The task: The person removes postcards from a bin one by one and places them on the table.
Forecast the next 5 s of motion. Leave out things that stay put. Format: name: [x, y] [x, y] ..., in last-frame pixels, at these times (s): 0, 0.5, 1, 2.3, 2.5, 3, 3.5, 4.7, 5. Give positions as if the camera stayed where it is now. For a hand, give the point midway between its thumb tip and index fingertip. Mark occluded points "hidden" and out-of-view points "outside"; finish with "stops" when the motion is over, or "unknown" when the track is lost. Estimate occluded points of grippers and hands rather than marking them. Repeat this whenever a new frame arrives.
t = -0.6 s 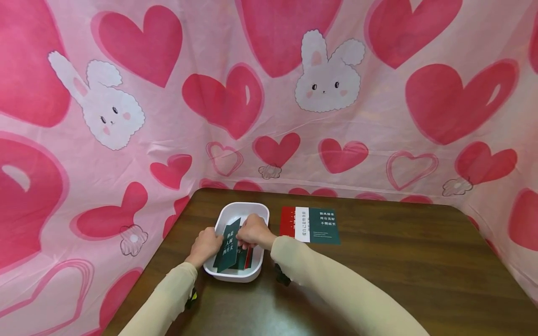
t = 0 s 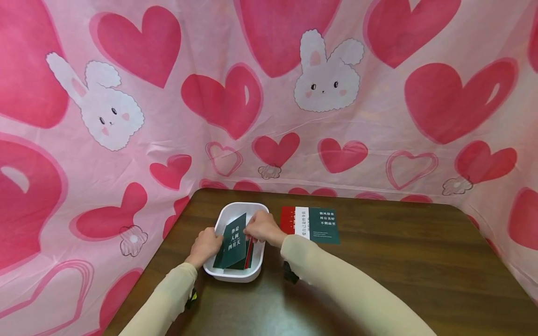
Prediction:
dark green postcard with large white characters (你是人间四月天): [235, 241] [241, 236] [247, 234] [266, 229] [269, 228] [277, 226] [288, 224] [314, 224] [322, 225]
right hand: [244, 235] [250, 229] [256, 228] [277, 223] [281, 222] [290, 222] [302, 221] [329, 222] [338, 225]

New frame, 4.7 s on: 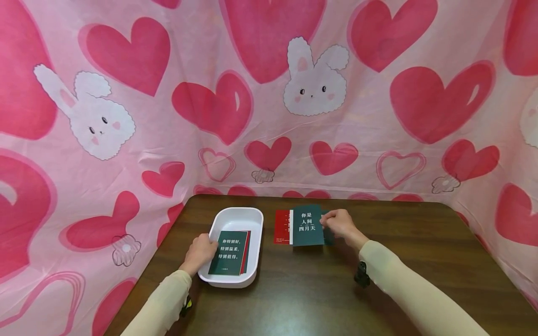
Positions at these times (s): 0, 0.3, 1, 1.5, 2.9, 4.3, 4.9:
dark green postcard with large white characters (你是人间四月天): [308, 226] [315, 227] [329, 227] stops
right hand: [322, 224] [331, 226] [346, 225] stops

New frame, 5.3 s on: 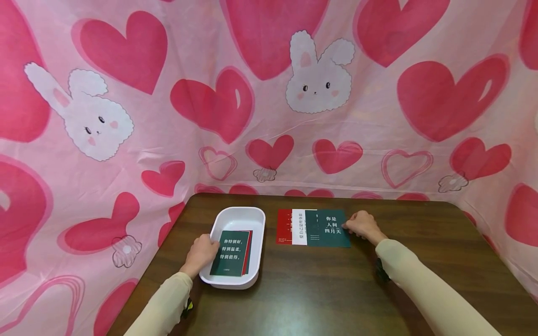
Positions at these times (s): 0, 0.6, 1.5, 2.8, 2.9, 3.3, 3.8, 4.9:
right hand: [348, 230] [349, 229] [333, 200] [243, 206] [238, 210] [233, 230] [231, 248] [231, 249]

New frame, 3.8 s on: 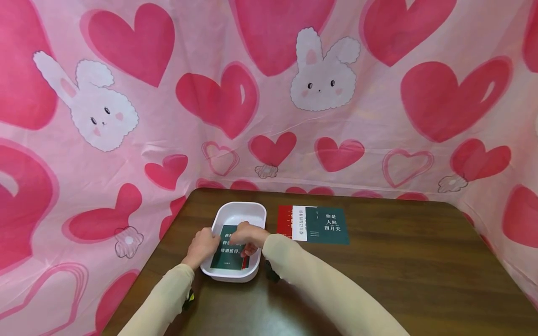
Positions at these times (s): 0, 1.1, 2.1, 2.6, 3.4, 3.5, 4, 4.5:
dark green postcard with three lines of white text (你特别好): [230, 246] [228, 246] [227, 245] [231, 242] [237, 237] [238, 236] [240, 232] [247, 229]
right hand: [232, 243] [233, 244] [239, 234] [242, 236] [245, 231] [246, 230] [248, 225] [256, 223]

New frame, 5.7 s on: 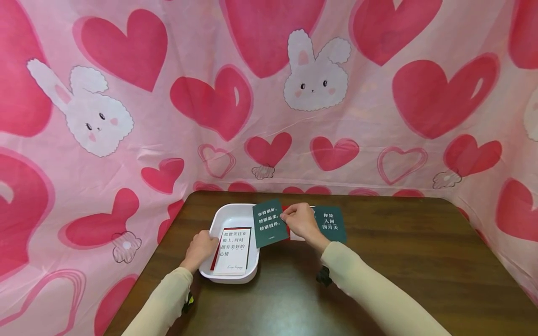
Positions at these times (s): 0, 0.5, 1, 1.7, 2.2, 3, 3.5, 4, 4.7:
dark green postcard with three lines of white text (你特别好): [270, 222] [282, 222] [296, 223] [317, 225] [334, 222] [344, 222] stops
right hand: [281, 218] [294, 218] [309, 219] [331, 223] [348, 222] [359, 222] stops

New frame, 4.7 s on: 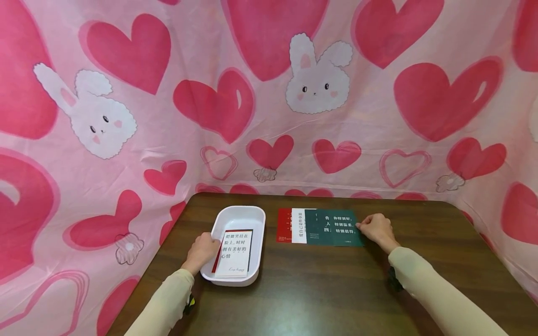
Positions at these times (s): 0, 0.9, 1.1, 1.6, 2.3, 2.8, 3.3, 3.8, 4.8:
right hand: [363, 228] [348, 230] [347, 234] [335, 252] [292, 264] [257, 245] [246, 221] [240, 242] unknown

